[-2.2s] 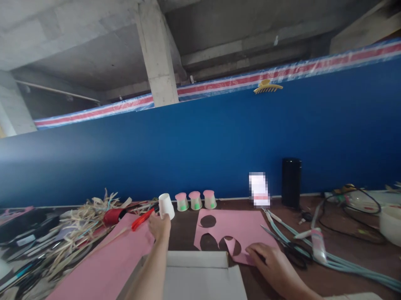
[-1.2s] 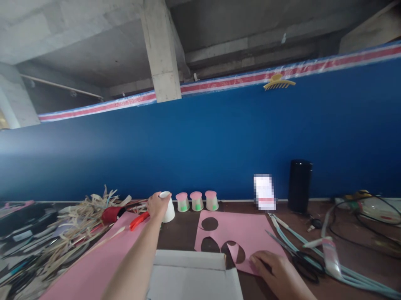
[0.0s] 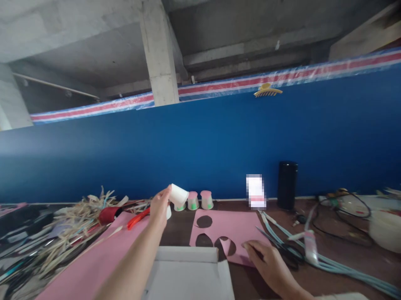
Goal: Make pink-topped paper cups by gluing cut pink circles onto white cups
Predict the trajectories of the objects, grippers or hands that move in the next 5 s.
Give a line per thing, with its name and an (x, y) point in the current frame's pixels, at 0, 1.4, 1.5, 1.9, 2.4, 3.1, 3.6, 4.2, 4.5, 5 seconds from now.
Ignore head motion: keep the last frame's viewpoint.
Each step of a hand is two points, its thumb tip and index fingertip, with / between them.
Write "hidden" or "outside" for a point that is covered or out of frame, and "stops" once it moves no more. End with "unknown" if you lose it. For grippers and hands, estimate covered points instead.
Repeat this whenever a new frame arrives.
white paper cup: (179, 196) (238, 236) (238, 236) (238, 235) (236, 233) (246, 227) (236, 221) (234, 221) (240, 223) (240, 222)
white marker with green end: (296, 237) (296, 237) (296, 237) (296, 237) (296, 237) (296, 237) (296, 237) (293, 228) (291, 223) (289, 215)
left hand: (170, 187)/(171, 189) (228, 227)/(229, 225) (228, 227)/(230, 225) (226, 227)/(231, 229) (222, 226)/(229, 228) (242, 241)/(233, 220) (235, 235)/(233, 235) (232, 232)/(230, 234) (235, 232)/(236, 238) (235, 231)/(235, 237)
right hand: (246, 245)/(242, 249) (251, 245)/(247, 248) (250, 243)/(246, 247) (249, 245)/(246, 247) (256, 240)/(250, 240) (257, 232)/(258, 235) (252, 231)/(251, 236) (296, 228)/(289, 222) (294, 236)/(292, 235) (284, 215)/(283, 211)

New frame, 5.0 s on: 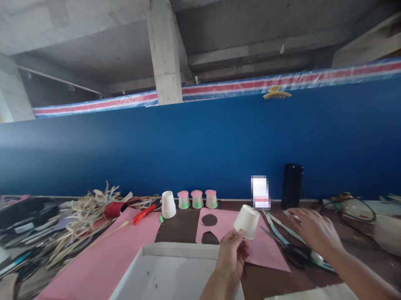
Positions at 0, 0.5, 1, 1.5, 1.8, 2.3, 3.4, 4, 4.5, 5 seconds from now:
white paper cup: (247, 222) (237, 222) (236, 221) (240, 223) (241, 221) (249, 226) (237, 220) stops
white marker with green end: (294, 217) (266, 231) (268, 232) (275, 243) (274, 242) (272, 232) (271, 243) (270, 242) stops
left hand: (242, 230)/(242, 236) (234, 231)/(232, 233) (233, 232)/(232, 232) (235, 235)/(234, 233) (236, 235)/(235, 233) (243, 237)/(242, 238) (236, 234)/(235, 233) (237, 235)/(236, 234) (238, 234)/(238, 234) (239, 235)/(239, 235)
right hand: (290, 216)/(288, 213) (267, 220)/(267, 208) (263, 228)/(266, 217) (264, 229)/(258, 223) (260, 231)/(262, 221) (258, 226)/(263, 219) (256, 237)/(252, 227) (254, 237)/(251, 231) stops

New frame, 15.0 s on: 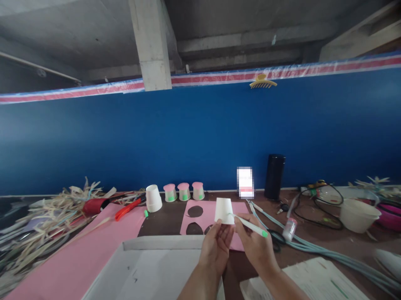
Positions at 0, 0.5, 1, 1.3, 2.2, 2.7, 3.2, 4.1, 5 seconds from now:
white marker with green end: (251, 226) (258, 230) (250, 230) (249, 229) (248, 228) (246, 230) (243, 231) (254, 227) (253, 226)
right hand: (237, 220)/(237, 218) (242, 221)/(241, 213) (236, 224)/(234, 218) (235, 223)/(234, 218) (235, 224)/(234, 220) (232, 225)/(231, 221) (230, 227)/(229, 224) (240, 221)/(239, 217) (238, 221)/(238, 219)

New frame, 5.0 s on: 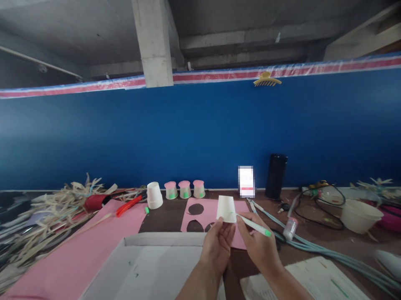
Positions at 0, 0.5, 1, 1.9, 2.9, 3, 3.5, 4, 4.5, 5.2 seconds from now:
left hand: (222, 219)/(223, 219) (221, 218)/(221, 219) (220, 218)/(220, 219) (218, 217)/(220, 216) (223, 219)/(224, 219) (224, 220)/(224, 220) (227, 219)/(227, 218) (230, 220)/(229, 217) stops

